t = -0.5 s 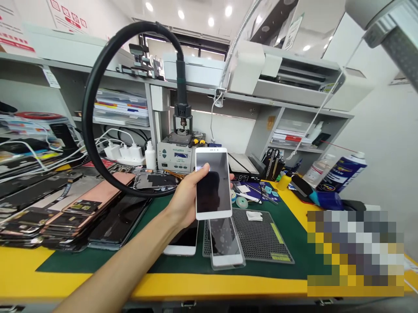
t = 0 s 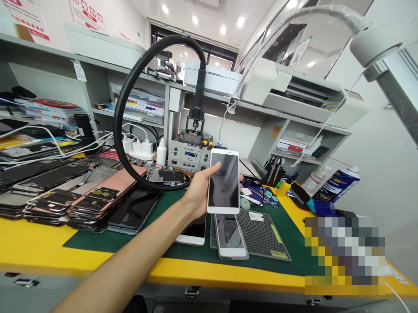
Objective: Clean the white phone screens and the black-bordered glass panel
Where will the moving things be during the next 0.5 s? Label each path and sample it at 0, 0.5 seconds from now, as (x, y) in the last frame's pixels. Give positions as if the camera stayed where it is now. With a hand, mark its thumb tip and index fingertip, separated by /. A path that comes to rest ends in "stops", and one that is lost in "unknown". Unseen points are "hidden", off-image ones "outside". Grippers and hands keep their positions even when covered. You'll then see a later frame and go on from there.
left hand: (220, 164)/(238, 171) (212, 157)/(236, 167)

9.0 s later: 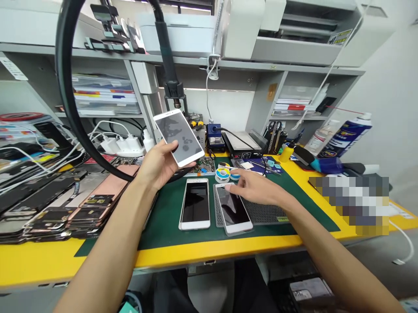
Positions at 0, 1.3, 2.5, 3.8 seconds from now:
white smartphone: (178, 137) (162, 135) (160, 135) (236, 144)
white phone screen with clear film: (233, 208) (229, 210) (192, 204) (193, 211)
left hand: (179, 144)/(180, 130) (163, 141)/(165, 129) (163, 141)/(164, 131) (238, 152)/(241, 142)
right hand: (226, 188)/(230, 174) (227, 210)/(238, 204) (200, 200)/(208, 206) (253, 148)/(250, 147)

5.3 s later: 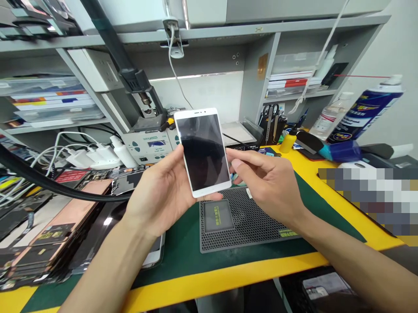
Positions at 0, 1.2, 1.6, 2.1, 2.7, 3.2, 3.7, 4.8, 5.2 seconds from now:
white smartphone: (203, 152) (211, 156) (212, 157) (211, 158) (215, 159) stops
left hand: (187, 147)/(215, 142) (192, 150)/(224, 148) (192, 150)/(225, 148) (190, 150)/(225, 150) (190, 148)/(231, 147) stops
right hand: (235, 162)/(223, 153) (230, 157)/(232, 161) (232, 157)/(235, 160) (232, 155)/(235, 158) (237, 156)/(239, 162) stops

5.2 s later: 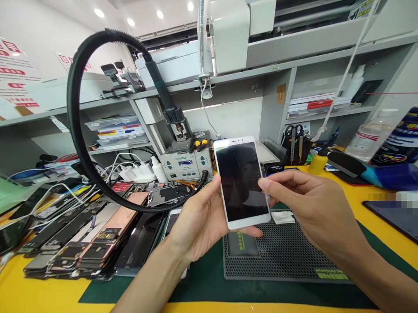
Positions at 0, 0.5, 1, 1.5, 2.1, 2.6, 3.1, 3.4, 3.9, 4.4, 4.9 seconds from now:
left hand: (222, 174)/(255, 173) (222, 175)/(252, 174) (223, 175)/(251, 173) (223, 175)/(252, 176) (224, 174)/(255, 176) (226, 176)/(255, 176) (229, 178)/(251, 173) (228, 177)/(250, 174) (225, 175)/(253, 173) (225, 176)/(247, 167) (225, 175)/(253, 171)
right hand: (261, 180)/(263, 188) (259, 180)/(263, 185) (260, 180)/(262, 183) (259, 180)/(262, 183) (258, 179)/(262, 187) (259, 181)/(263, 189) (258, 181)/(264, 190) (257, 181)/(264, 188) (269, 170)/(264, 185) stops

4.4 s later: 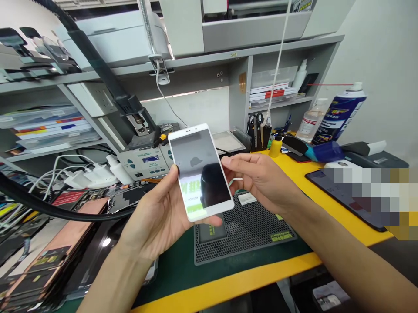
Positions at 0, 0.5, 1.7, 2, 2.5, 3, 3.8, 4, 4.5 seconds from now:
white smartphone: (201, 172) (198, 170) (200, 172) (201, 172) (198, 173) (201, 178) (209, 184) stops
left hand: (183, 168)/(206, 157) (181, 167)/(210, 160) (205, 186)/(210, 174) (205, 189)/(212, 189) (204, 188)/(205, 169) (212, 192)/(221, 194) (225, 199)/(233, 207) (230, 200)/(238, 199) (226, 197)/(231, 197)
right hand: (221, 159)/(218, 173) (223, 158)/(221, 173) (226, 150)/(223, 145) (226, 155)/(226, 140) (242, 158)/(247, 137) (247, 166)/(233, 153) (225, 188)/(209, 162) (219, 191)/(202, 165) (219, 186)/(204, 159)

